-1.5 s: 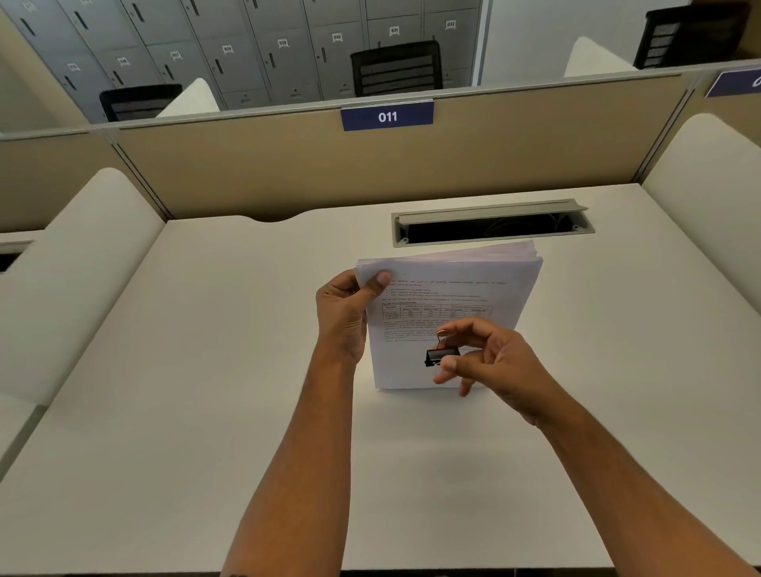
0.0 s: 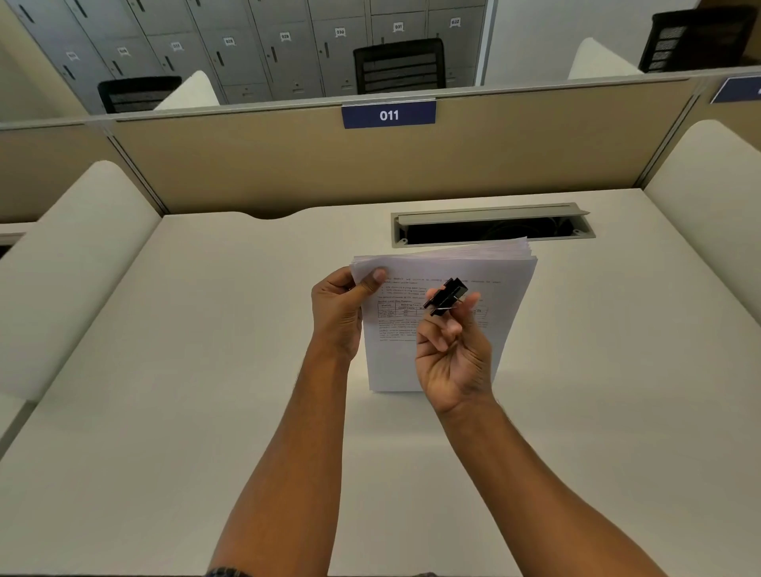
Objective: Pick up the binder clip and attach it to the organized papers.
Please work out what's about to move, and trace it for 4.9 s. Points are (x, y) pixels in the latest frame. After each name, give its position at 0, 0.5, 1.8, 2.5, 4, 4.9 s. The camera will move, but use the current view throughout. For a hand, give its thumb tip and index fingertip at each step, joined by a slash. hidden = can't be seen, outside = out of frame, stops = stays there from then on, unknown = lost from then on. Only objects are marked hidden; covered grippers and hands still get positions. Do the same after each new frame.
black binder clip: (447, 296) (408, 272) (371, 270) (372, 265) (380, 264) (374, 262)
stack of printed white papers: (438, 321) (434, 326) (435, 329) (436, 332) (437, 337) (437, 329)
right hand: (458, 298)/(442, 283) (426, 277)/(423, 262) (371, 253)/(373, 253) (407, 266)/(424, 209) (380, 238)/(381, 246) (449, 282)/(451, 247)

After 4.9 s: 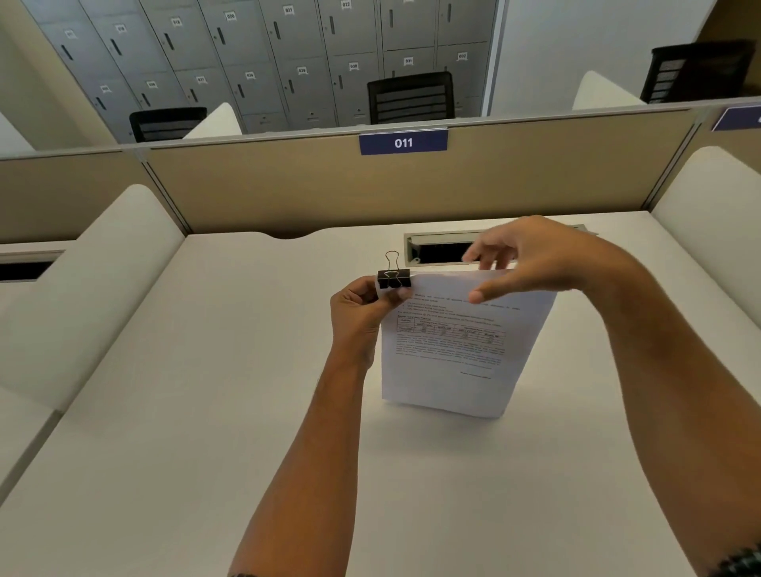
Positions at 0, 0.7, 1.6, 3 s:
black binder clip: (394, 278) (387, 283) (363, 240) (336, 221)
stack of printed white papers: (454, 343) (448, 344) (429, 323) (364, 263)
left hand: (408, 291)/(403, 281) (406, 291)/(406, 283) (392, 317)/(390, 311) (331, 290)/(317, 283)
right hand: (466, 297)/(468, 264) (508, 302)/(513, 304) (468, 327)/(467, 309) (402, 286)/(405, 278)

